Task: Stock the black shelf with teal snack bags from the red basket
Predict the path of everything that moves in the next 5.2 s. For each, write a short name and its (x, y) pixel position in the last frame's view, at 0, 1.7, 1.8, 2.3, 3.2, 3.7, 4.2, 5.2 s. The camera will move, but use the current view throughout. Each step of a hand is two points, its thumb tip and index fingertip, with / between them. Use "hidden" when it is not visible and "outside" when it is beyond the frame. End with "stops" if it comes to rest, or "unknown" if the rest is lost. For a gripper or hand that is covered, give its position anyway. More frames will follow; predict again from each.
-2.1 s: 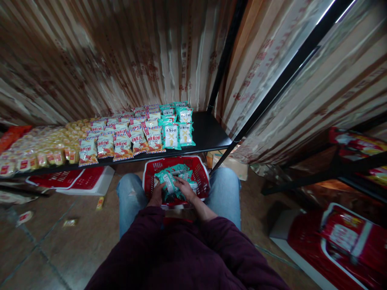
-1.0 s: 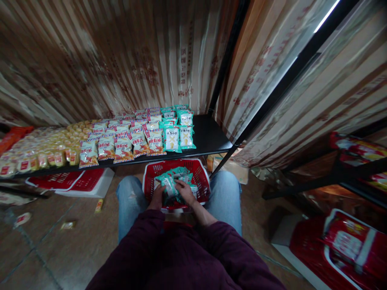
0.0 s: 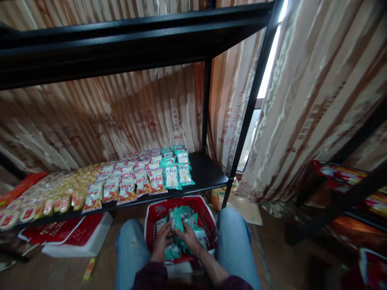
teal snack bag: (177, 225) (179, 218) (180, 217) (185, 201) (187, 178) (188, 178) (188, 175) (188, 174)
left hand: (172, 227)/(172, 224) (178, 222)/(177, 220) (179, 221)/(178, 219) (182, 205)/(181, 202) (188, 187)/(179, 179) (188, 186)/(181, 178) unknown
right hand: (175, 229)/(175, 223) (185, 212)/(183, 218) (185, 211)/(183, 217) (188, 199)/(187, 193) (189, 176)/(189, 173) (190, 175)/(189, 173) (189, 173)/(189, 169) (187, 174)/(193, 166)

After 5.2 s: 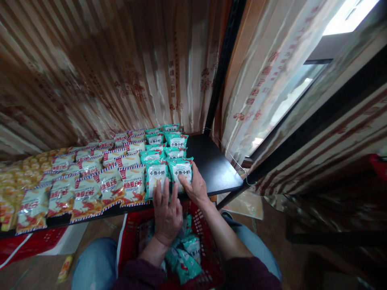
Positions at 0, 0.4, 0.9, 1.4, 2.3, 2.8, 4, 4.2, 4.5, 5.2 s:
left hand: (176, 200)/(177, 184) (171, 194)/(169, 179) (174, 193)/(175, 177) (177, 191)/(175, 174) (173, 191)/(175, 176) (171, 195)/(172, 177) unknown
right hand: (180, 175)/(190, 161) (179, 174)/(187, 159) (180, 174)/(190, 160) (179, 172)/(182, 163) (181, 170)/(182, 162) (182, 170)/(186, 159) (201, 198)/(195, 193) (202, 205)/(195, 201) (200, 158)/(197, 148) (166, 129)/(166, 128)

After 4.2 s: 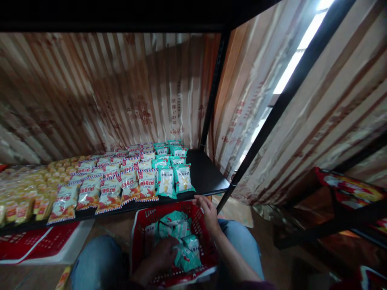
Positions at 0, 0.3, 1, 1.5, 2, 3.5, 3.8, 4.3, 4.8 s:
left hand: (177, 246)/(182, 239) (160, 168)/(163, 165) (169, 146)/(167, 144) (169, 146)/(167, 145) (168, 146)/(167, 146) (162, 148)/(160, 146) (168, 163)/(166, 156) (174, 168)/(172, 160) (172, 166)/(171, 159)
right hand: (200, 196)/(195, 196) (199, 162)/(196, 157) (171, 143)/(171, 143) (168, 144)/(170, 144) (168, 145)/(170, 145) (176, 146)/(176, 144) (176, 151)/(176, 149) (178, 151)/(178, 152) (179, 150)/(179, 154)

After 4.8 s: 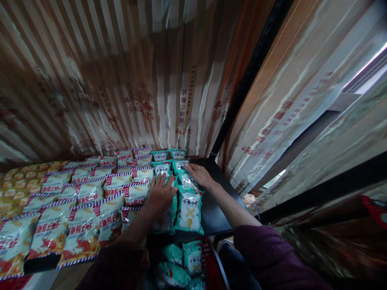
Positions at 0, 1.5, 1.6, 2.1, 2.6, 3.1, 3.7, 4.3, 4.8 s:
teal snack bag: (190, 211) (190, 211) (190, 211) (190, 211) (190, 211) (190, 224) stops
teal snack bag: (164, 217) (164, 217) (164, 217) (164, 217) (163, 236) (164, 240) (161, 243) (160, 242) (160, 246)
left hand: (174, 188)/(172, 177) (187, 215)/(181, 192) (185, 212)/(177, 190) (182, 213)/(176, 192) (183, 220)/(177, 198) (184, 234)/(180, 211) (183, 263)/(179, 234) (182, 268)/(183, 239) (187, 271)/(183, 239)
right hand: (185, 165)/(183, 167) (189, 182)/(187, 174) (189, 183)/(188, 174) (189, 181)/(189, 172) (189, 194)/(191, 181) (188, 211)/(192, 194) (189, 220)/(195, 200) (191, 225)/(197, 205) (193, 230)/(201, 209)

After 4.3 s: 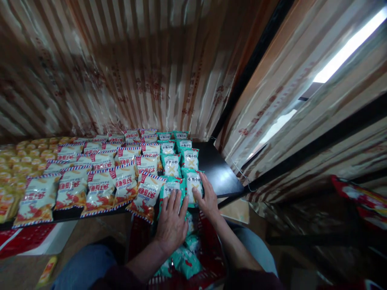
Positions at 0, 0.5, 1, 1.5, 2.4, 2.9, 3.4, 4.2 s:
teal snack bag: (193, 188) (196, 189) (200, 185) (207, 179) stops
teal snack bag: (172, 196) (173, 197) (176, 195) (179, 193) (179, 193) (181, 183) (177, 176) (172, 175)
left hand: (187, 219)/(188, 198) (191, 220)/(188, 198) (191, 222)/(190, 198) (194, 220)/(195, 199) (189, 214)/(192, 197) (188, 213)/(193, 195) (184, 208)/(186, 188) (179, 204)/(181, 181)
right hand: (194, 190)/(200, 175) (196, 194)/(203, 178) (202, 191)/(208, 177) (210, 184)/(214, 174) (191, 199)/(188, 186) (190, 188)/(190, 177) (185, 178)/(185, 169) (179, 176)/(183, 164)

